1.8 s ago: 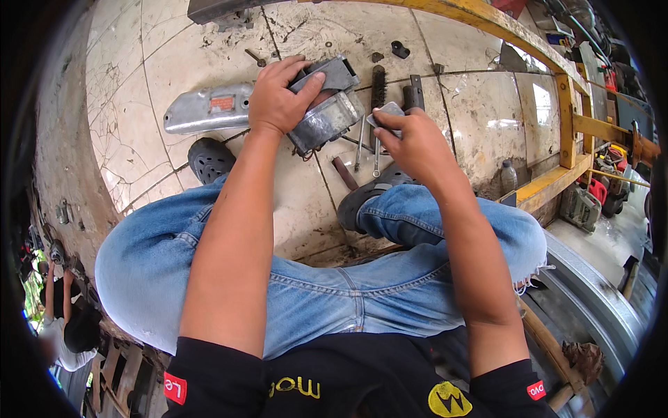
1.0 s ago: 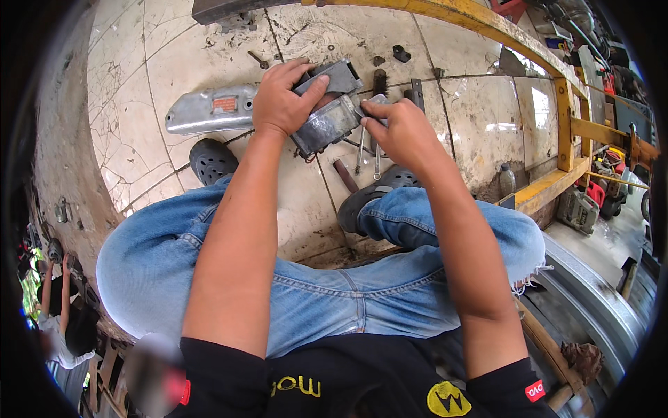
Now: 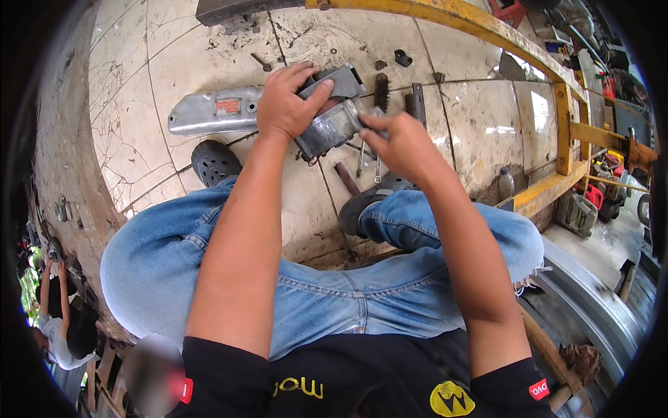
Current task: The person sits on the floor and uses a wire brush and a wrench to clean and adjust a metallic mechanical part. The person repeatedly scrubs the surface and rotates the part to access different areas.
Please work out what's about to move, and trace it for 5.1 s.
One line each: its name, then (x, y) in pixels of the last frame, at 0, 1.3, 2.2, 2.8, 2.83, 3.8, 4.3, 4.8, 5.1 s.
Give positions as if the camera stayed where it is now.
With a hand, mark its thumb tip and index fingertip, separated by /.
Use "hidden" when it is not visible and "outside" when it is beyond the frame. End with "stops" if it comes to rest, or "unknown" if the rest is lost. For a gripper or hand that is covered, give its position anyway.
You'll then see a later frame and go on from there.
metal scraper with dark handle: (376, 118) (372, 112) (372, 104) (395, 117) (396, 119) (405, 159) (408, 163) (407, 154) (405, 152)
right hand: (365, 134)/(365, 119) (362, 118)/(367, 106) (358, 109)/(372, 101) (394, 115)/(396, 109) (392, 119)/(395, 113) (384, 147)/(372, 120) (383, 152)/(373, 123) (385, 141)/(373, 115) (381, 139)/(370, 113)

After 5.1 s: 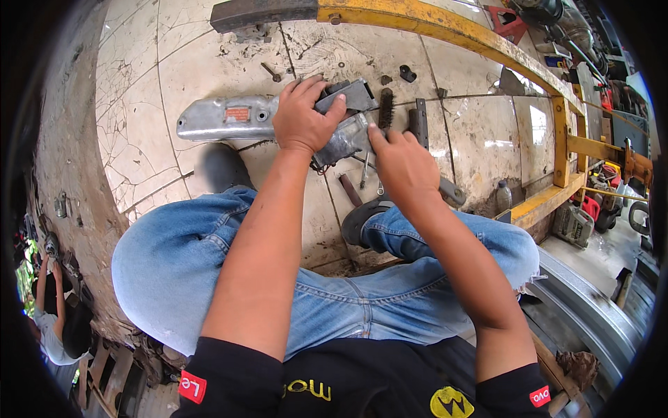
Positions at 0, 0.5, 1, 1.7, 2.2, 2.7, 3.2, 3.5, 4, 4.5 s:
metal scraper with dark handle: (408, 166) (413, 170) (413, 172) (409, 164) (412, 168) (412, 158) (413, 156) (412, 154) (412, 157) (404, 148)
right hand: (386, 154)/(376, 129) (392, 157)/(381, 132) (391, 158)/(380, 134) (385, 146)/(376, 124) (391, 154)/(380, 131) (386, 139)/(384, 123) (385, 134)/(389, 128) (385, 130)/(389, 126) (384, 131)/(389, 129) (381, 122)/(383, 123)

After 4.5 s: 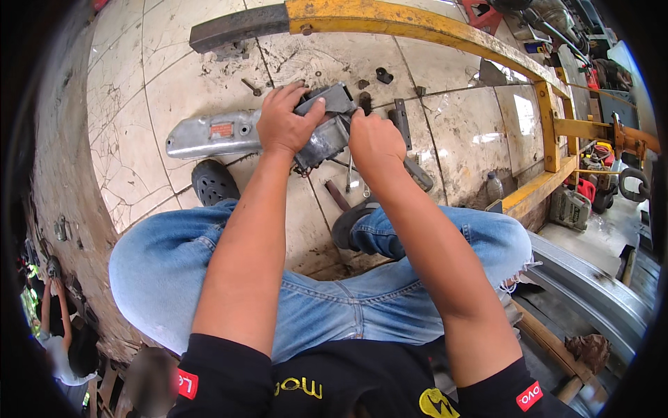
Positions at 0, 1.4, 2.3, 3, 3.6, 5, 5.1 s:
grey metal alternator with pulley: (325, 125) (319, 119) (306, 146) stops
metal scraper with dark handle: (385, 149) (379, 130) (359, 154) (374, 168) (367, 201) stops
silver valve cover with orange label: (218, 135) (218, 135) (216, 169) stops
left hand: (322, 103)/(308, 91) (299, 100)/(291, 93) (261, 179)/(251, 138) (270, 119)/(267, 121) (254, 129)/(255, 133) (260, 130)/(259, 134) (261, 128)/(260, 132)
right hand: (360, 126)/(363, 126) (341, 98)/(364, 89) (321, 131)/(343, 111) (338, 137)/(376, 114) (345, 195)/(332, 172) (343, 191)/(333, 165) (345, 190)/(335, 165)

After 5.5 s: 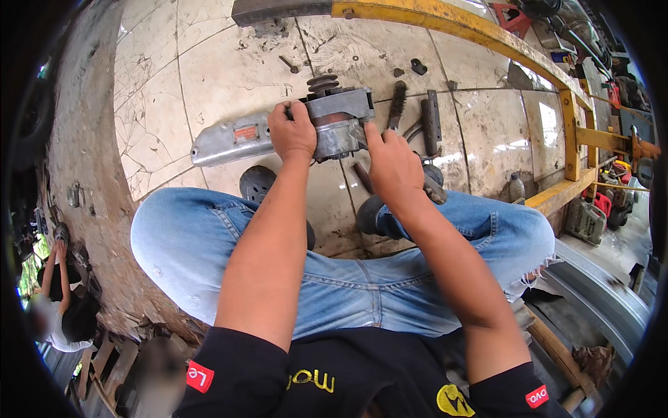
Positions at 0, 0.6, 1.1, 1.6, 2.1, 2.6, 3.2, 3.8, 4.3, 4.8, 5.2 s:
metal scraper with dark handle: (400, 167) (392, 184) (398, 194) (393, 199) (392, 193) (389, 187) (389, 182) (390, 184) (391, 183) (381, 148) (380, 145)
left hand: (297, 101)/(294, 106) (299, 99)/(296, 106) (299, 99)/(296, 107) (295, 101)/(292, 108) (293, 100)/(289, 105) (296, 100)/(292, 106) (294, 99)/(290, 106) (296, 98)/(293, 105) (312, 96)/(305, 90) (317, 91)/(305, 86) (316, 91)/(303, 89)
right hand: (377, 153)/(372, 128) (372, 143)/(385, 140) (368, 142)/(376, 157) (364, 147)/(373, 164) (362, 139)/(371, 153) (360, 130)/(369, 146) (360, 125)/(369, 142) (362, 126)/(369, 146) (362, 123)/(375, 143) (363, 149)/(375, 127) (367, 154)/(369, 138)

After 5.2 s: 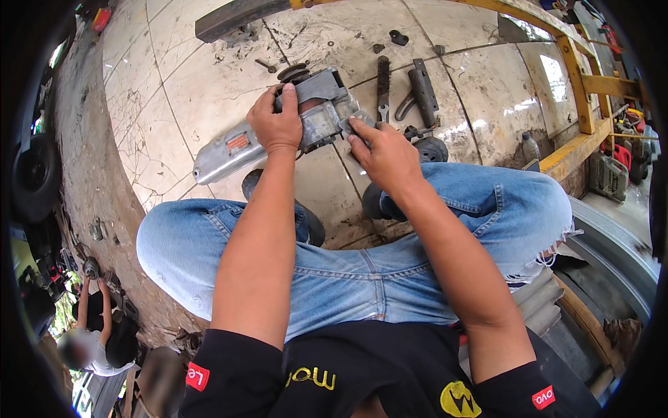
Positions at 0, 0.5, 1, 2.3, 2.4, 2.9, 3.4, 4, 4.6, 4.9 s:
metal scraper with dark handle: (364, 127) (360, 125) (355, 111) (337, 116) (338, 115) (337, 115) (331, 138) (359, 143) (359, 143) (340, 132)
left hand: (291, 87)/(280, 88) (292, 89)/(284, 89) (293, 88)/(285, 88) (298, 86)/(285, 86) (300, 87)/(289, 86) (301, 90)/(291, 90) (298, 85)/(286, 86) (301, 87)/(288, 86) (304, 88)/(294, 87) (304, 85)/(294, 85)
right hand: (352, 140)/(353, 122) (351, 140)/(352, 126) (346, 126)/(348, 114) (344, 121)/(353, 116) (346, 121)/(356, 117) (346, 124)/(356, 121) (332, 145)/(347, 117) (336, 139)/(345, 113) (336, 132)/(346, 109) (344, 142)/(352, 118)

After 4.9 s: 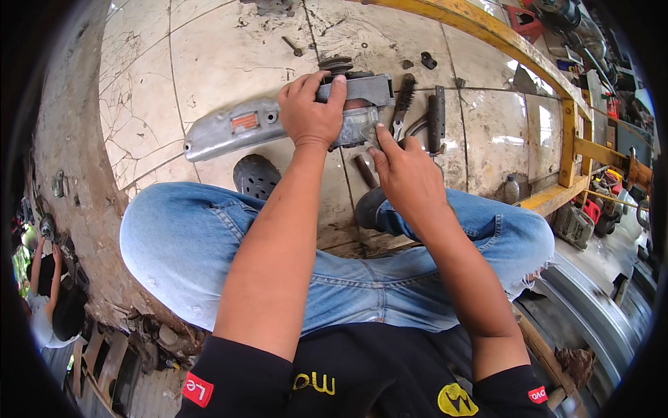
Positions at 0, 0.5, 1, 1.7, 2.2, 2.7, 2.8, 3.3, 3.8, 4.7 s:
grey metal alternator with pulley: (353, 107) (349, 103) (348, 104) (346, 108) (347, 109) (346, 103) (349, 101) (353, 102) (346, 99) (338, 101)
metal scraper with dark handle: (388, 146) (415, 161) (415, 162) (423, 139) (417, 154) (417, 154) (417, 154) (417, 154) (417, 154) hidden
slim steel socket wrench: hidden hidden hidden (369, 153) (374, 134) (416, 115) (399, 104) (450, 97) (426, 108) (417, 135)
left hand: (341, 81)/(327, 76) (335, 76)/(320, 73) (335, 78)/(321, 73) (327, 83)/(316, 78) (328, 85)/(318, 79) (333, 77)/(319, 72) (337, 77)/(323, 71) (341, 76)/(326, 71) (335, 75)/(318, 70) (320, 72)/(311, 72)
right hand: (373, 153)/(383, 129) (365, 145)/(377, 121) (368, 147)/(378, 122) (408, 130)/(428, 121) (372, 140)/(377, 140) (406, 115)/(406, 123) (391, 102)/(392, 104) (442, 87)/(435, 91) (429, 101)/(417, 99) (423, 116)/(413, 133)

